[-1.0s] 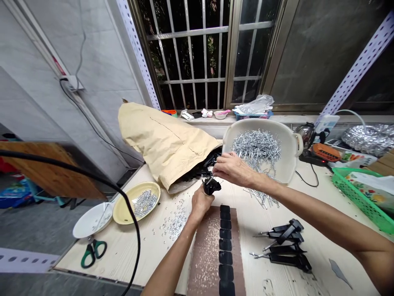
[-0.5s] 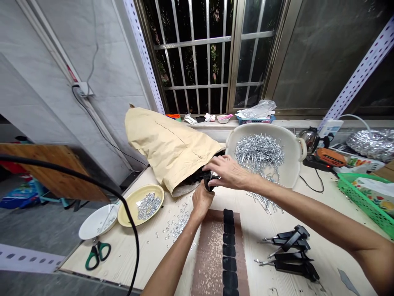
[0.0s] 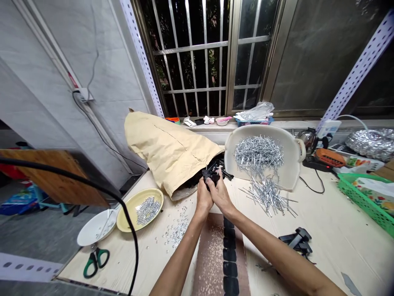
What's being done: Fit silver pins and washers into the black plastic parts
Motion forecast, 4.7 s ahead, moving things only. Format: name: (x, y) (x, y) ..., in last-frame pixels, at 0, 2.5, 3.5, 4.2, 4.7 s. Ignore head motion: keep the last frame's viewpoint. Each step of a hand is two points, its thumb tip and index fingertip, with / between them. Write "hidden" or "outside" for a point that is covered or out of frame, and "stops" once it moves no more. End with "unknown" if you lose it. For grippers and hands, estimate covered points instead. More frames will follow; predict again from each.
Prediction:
bunch of black plastic parts: (213, 176) (192, 192) (215, 184) (220, 189) (220, 189)
black plastic part with silver pin: hidden hidden hidden (245, 216) (246, 224)
left hand: (213, 182)/(210, 177) (211, 194)/(200, 185) (214, 198)/(212, 179) (243, 208)/(249, 190) (220, 235)/(225, 217)
right hand: (208, 179)/(216, 166) (206, 211)/(209, 181) (240, 211)/(234, 203) (250, 216)/(245, 214) unknown

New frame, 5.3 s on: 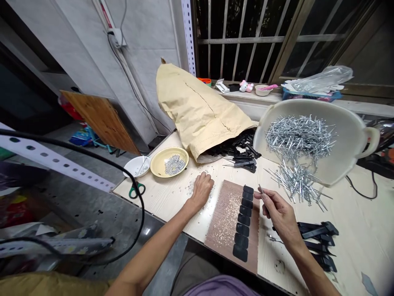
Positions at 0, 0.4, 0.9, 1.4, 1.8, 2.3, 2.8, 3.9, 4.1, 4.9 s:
black plastic part with silver pin: (270, 210) (253, 197) (257, 199) (257, 199) (256, 201) (256, 201) (257, 198) (279, 210) (284, 210) (282, 214)
left hand: (212, 184)/(213, 188) (222, 180)/(223, 181) (227, 183)/(227, 183) (228, 184)/(228, 185) (228, 185)/(229, 185) (229, 186)/(229, 189) (229, 185)/(228, 189) (240, 189)/(241, 195) (237, 190)/(237, 197) (237, 192)/(238, 194)
right hand: (264, 196)/(259, 189) (238, 189)/(232, 185) (237, 189)/(232, 186) (238, 190)/(236, 190) (238, 190)/(238, 195) (237, 192)/(238, 193) (237, 191)/(238, 193) (257, 199)/(254, 199) (266, 200)/(264, 200) unknown

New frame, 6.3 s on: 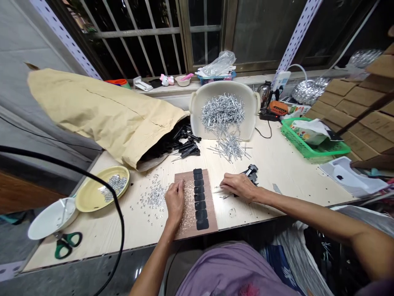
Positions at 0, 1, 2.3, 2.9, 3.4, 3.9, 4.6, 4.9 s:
black plastic part with silver pin: hidden (187, 154) (195, 177) (199, 178) (200, 180) stops
left hand: (183, 184)/(186, 186) (181, 185)/(185, 184) (165, 180)/(167, 179) (170, 180)/(170, 180) (172, 180)/(173, 179) (172, 181)/(174, 183) stops
right hand: (223, 188)/(224, 190) (192, 159)/(192, 160) (180, 180)/(172, 179) (183, 180)/(178, 180) (184, 180)/(186, 182) stops

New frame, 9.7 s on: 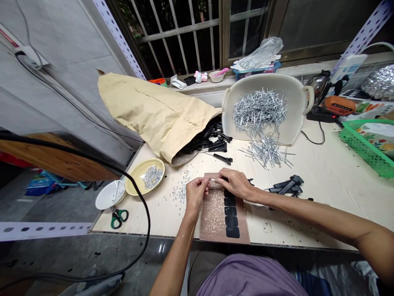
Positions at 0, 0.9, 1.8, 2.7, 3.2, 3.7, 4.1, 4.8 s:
left hand: (210, 178)/(210, 182) (210, 177)/(209, 185) (209, 177)/(209, 186) (191, 191)/(192, 189) (198, 183)/(199, 185) (204, 180)/(205, 180) (206, 180)/(206, 179) (207, 181)/(208, 179)
right hand: (217, 180)/(220, 181) (217, 181)/(220, 182) (217, 180)/(221, 182) (222, 181)/(223, 182) (215, 183)/(214, 182) (212, 181)/(209, 179) (214, 182)/(210, 178) (216, 181)/(220, 184)

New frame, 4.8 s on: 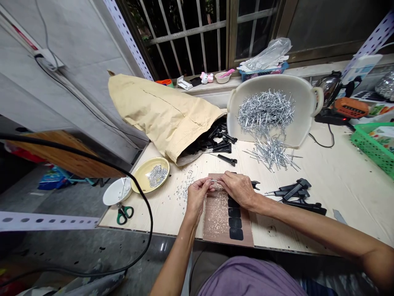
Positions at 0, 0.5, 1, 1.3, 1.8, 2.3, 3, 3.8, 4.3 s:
right hand: (220, 181)/(224, 184) (219, 181)/(222, 183) (219, 182)/(222, 186) (217, 182)/(225, 189) (219, 183)/(225, 187) (222, 181)/(218, 179) (219, 182)/(212, 179) (221, 180)/(222, 181) (219, 180)/(224, 187)

